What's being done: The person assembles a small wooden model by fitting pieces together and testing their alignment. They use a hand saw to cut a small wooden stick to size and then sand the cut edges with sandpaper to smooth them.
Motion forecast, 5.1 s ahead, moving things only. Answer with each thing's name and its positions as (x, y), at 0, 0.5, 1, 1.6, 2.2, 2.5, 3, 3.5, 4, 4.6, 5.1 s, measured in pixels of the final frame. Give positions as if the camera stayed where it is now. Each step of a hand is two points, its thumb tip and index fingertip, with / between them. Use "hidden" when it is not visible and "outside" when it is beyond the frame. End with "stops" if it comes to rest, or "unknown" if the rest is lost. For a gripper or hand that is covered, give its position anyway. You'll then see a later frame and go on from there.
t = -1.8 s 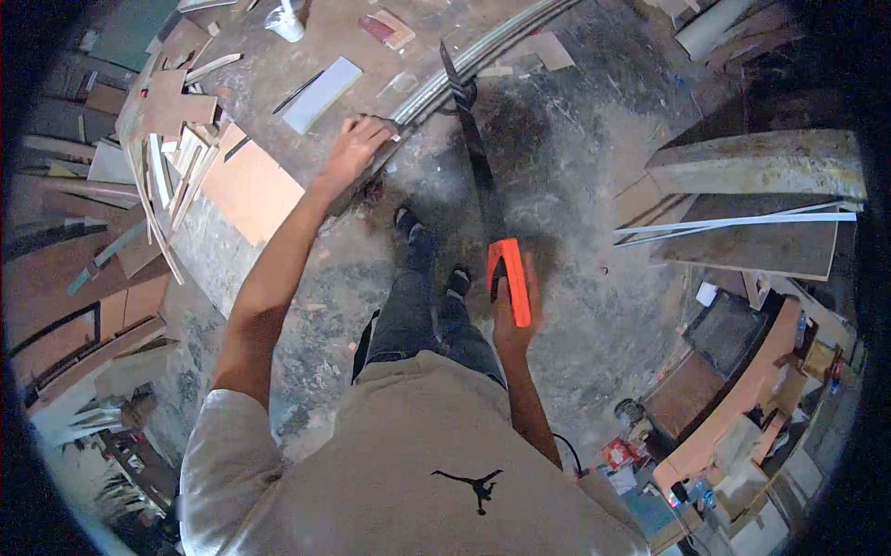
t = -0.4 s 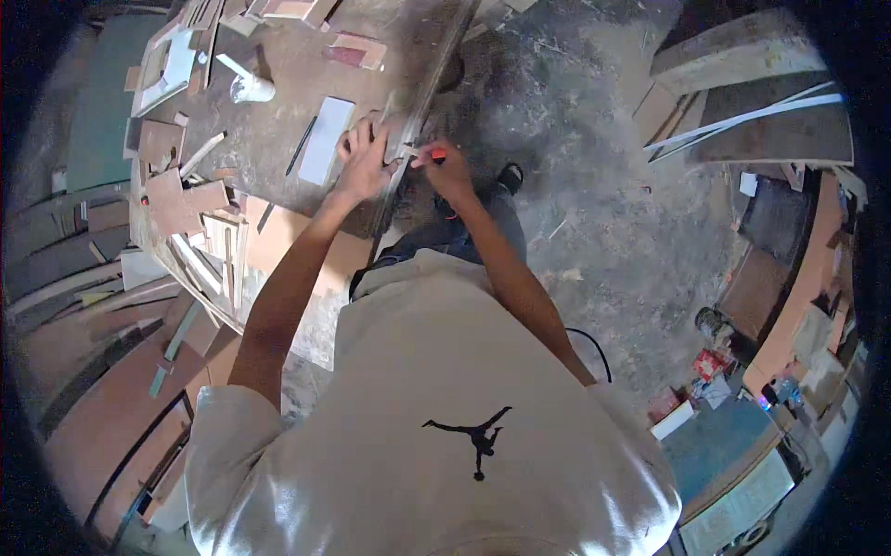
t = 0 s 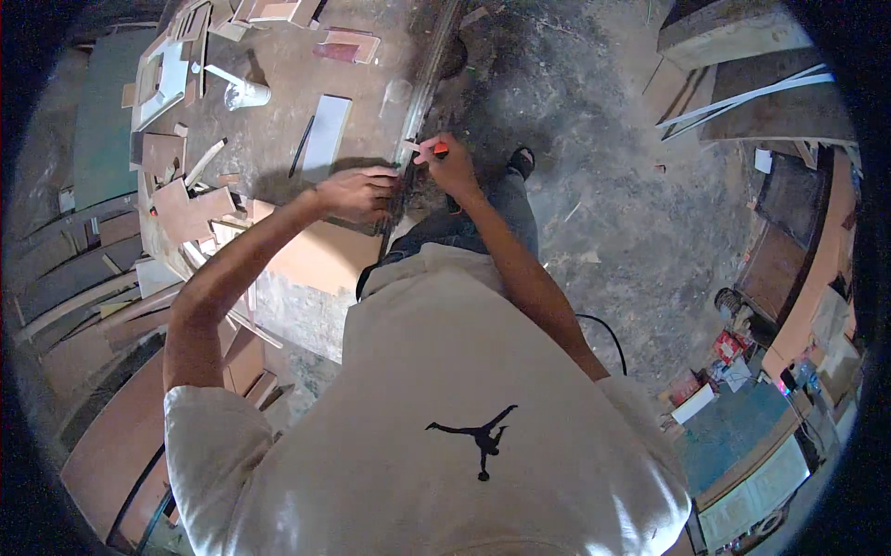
hand saw with orange handle: (441, 149) (438, 153) (440, 147) (433, 144) (460, 167) (490, 187) (431, 233) (391, 245) (383, 244) (381, 248) (380, 252)
small wooden stick: (412, 145) (409, 148) (404, 150) (404, 148) (408, 148) (412, 141) (418, 130) (418, 126) (426, 123) (428, 134) (424, 132)
left hand: (388, 213)/(394, 199) (380, 213)/(383, 201) (380, 210)/(391, 204) (397, 209)/(399, 205) (399, 129)/(409, 119) (407, 115)/(414, 90) (405, 99)/(410, 73) (411, 94)/(413, 68) (421, 93)/(416, 66) (415, 133)/(419, 117) (413, 132)/(421, 115)
right hand: (422, 149)/(425, 148) (418, 155)/(423, 152) (420, 160)/(421, 153) (411, 161)/(412, 150) (445, 164)/(466, 152) (469, 186)/(509, 170) (416, 262)/(442, 242) (380, 278)/(399, 259) (371, 280)/(388, 264) (364, 285)/(384, 271) (367, 290)/(388, 275)

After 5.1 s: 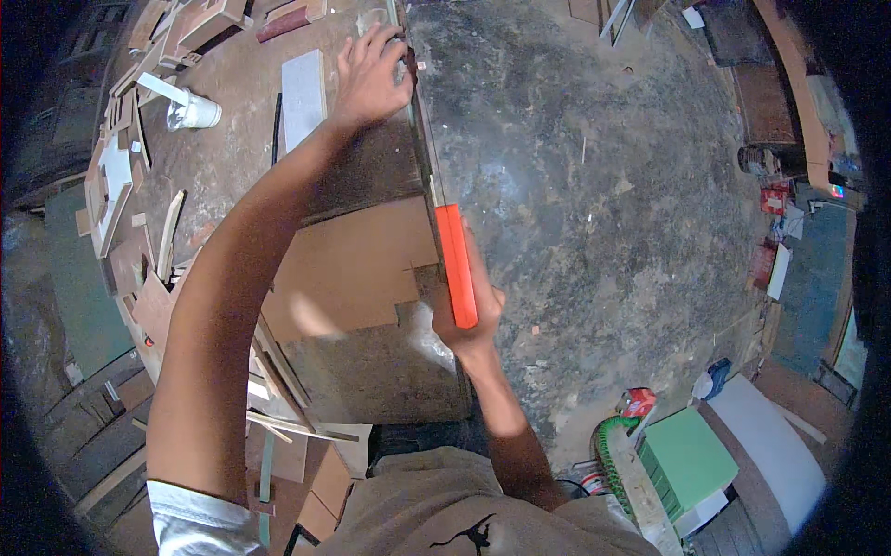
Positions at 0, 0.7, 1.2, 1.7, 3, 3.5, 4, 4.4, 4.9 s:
hand saw with orange handle: (443, 202) (438, 174) (435, 152) (440, 191) (438, 222) (431, 190) (436, 200) (436, 202) (432, 207)
right hand: (447, 275)/(470, 224) (443, 247)/(460, 198) (439, 223)/(461, 171) (444, 260)/(461, 213) (434, 303)/(455, 253) (422, 282)/(448, 223) (428, 293)/(453, 236) (428, 294)/(457, 235) (423, 291)/(448, 238)

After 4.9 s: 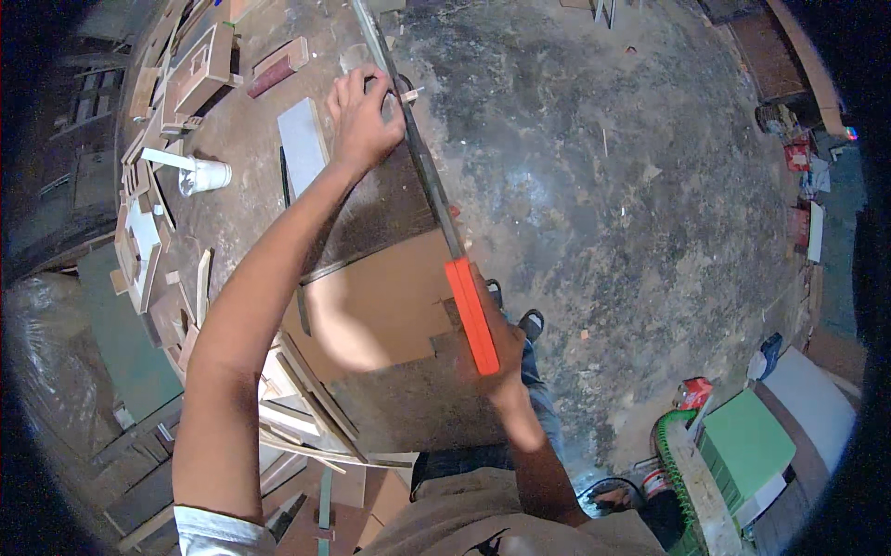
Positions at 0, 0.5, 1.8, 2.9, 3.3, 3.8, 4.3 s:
hand saw with orange handle: (450, 239) (454, 239) (462, 249) (475, 254) (467, 254) (460, 252) (460, 254)
left hand: (397, 103)/(391, 85) (399, 105)/(392, 88) (399, 102)/(392, 87) (372, 86)/(375, 89) (390, 96)/(384, 87) (396, 103)/(391, 85) (401, 107)/(393, 84)
right hand: (453, 324)/(469, 269) (461, 320)/(479, 263) (464, 338)/(486, 285) (469, 346)/(490, 293) (468, 346)/(488, 293) (473, 350)/(479, 307) (467, 352)/(487, 291)

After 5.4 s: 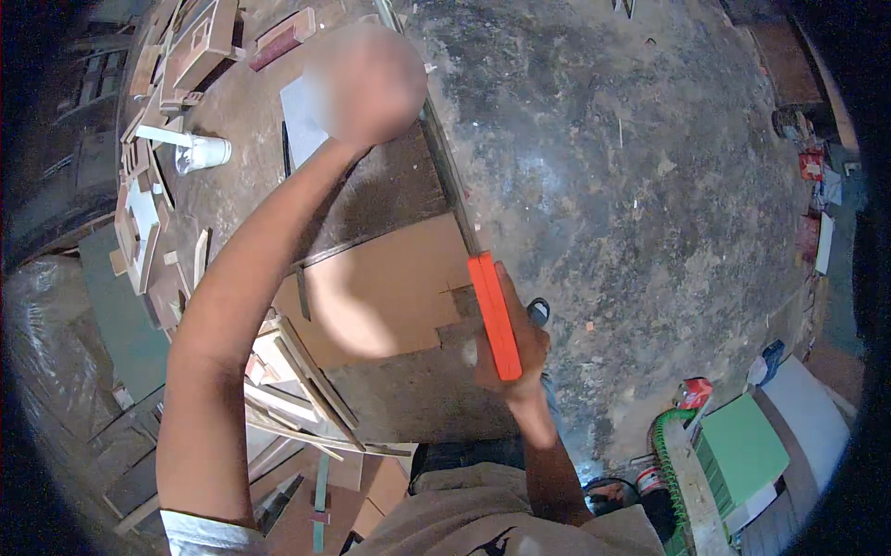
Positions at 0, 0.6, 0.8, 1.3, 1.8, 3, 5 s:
hand saw with orange handle: (471, 239) (469, 238) (471, 241) (475, 250) (468, 231) (587, 273) (669, 456)
right hand: (479, 334)/(502, 275) (473, 343)/(496, 275) (475, 347)/(495, 290) (472, 348)/(497, 287) (470, 335)/(495, 272) (581, 374)/(610, 331) (631, 495)/(678, 471)

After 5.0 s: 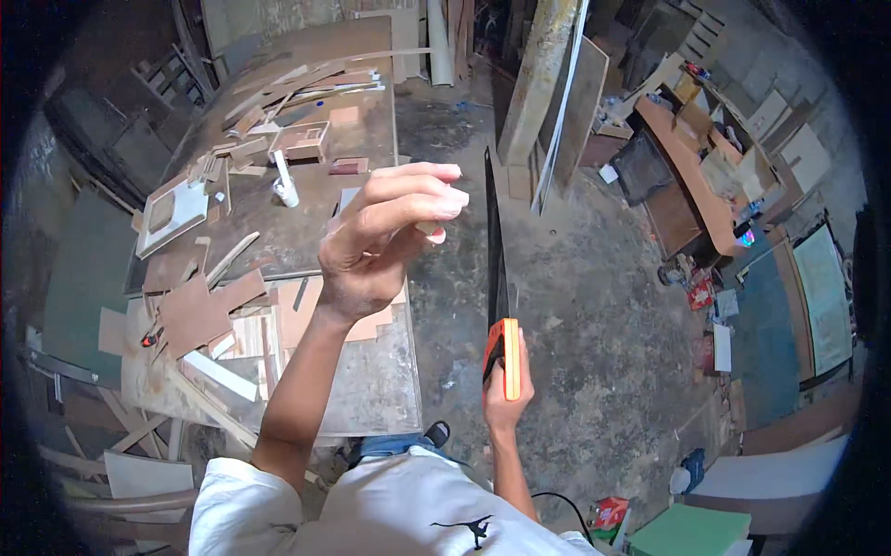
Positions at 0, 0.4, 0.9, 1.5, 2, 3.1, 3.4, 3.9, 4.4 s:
hand saw with orange handle: (501, 306) (505, 317) (499, 322) (454, 282) (417, 307) (407, 304) stops
small wooden stick: (430, 227) (440, 277) (382, 203) (387, 218) (389, 251) stops
left hand: (446, 234)/(446, 207) (452, 276)/(460, 259) (394, 221)/(388, 183) (386, 227)/(384, 213) (382, 257)/(383, 246) (379, 245)/(382, 243) stops
right hand: (501, 365)/(520, 333) (508, 375)/(528, 344) (504, 377)/(520, 348) (463, 333)/(475, 300) (429, 348)/(434, 316) (413, 350)/(421, 317) stops

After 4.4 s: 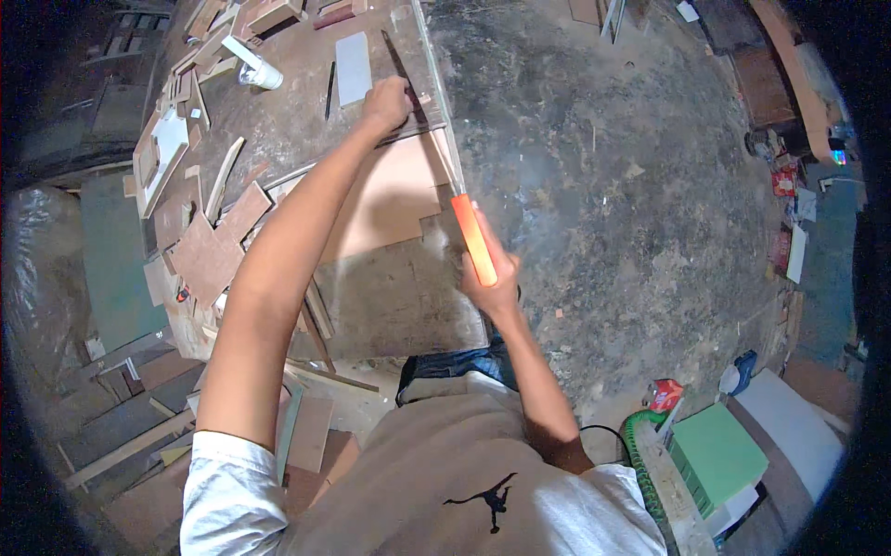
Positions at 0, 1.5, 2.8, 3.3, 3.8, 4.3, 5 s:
hand saw with orange handle: (457, 188) (452, 188) (451, 203) (454, 208) (521, 256) (488, 257) (490, 251)
small wooden stick: (419, 100) (416, 101) (412, 96) (416, 106) (433, 131) (435, 129) (442, 124)
left hand: (405, 100)/(404, 96) (408, 100)/(400, 97) (403, 97)/(397, 91) (411, 105)/(408, 96) (433, 140)/(436, 133) stops
right hand: (469, 250)/(479, 207) (466, 255)/(475, 213) (463, 274)/(479, 230) (467, 283)/(479, 246) (516, 310)/(534, 283) (491, 315)/(506, 285) (491, 311)/(510, 279)

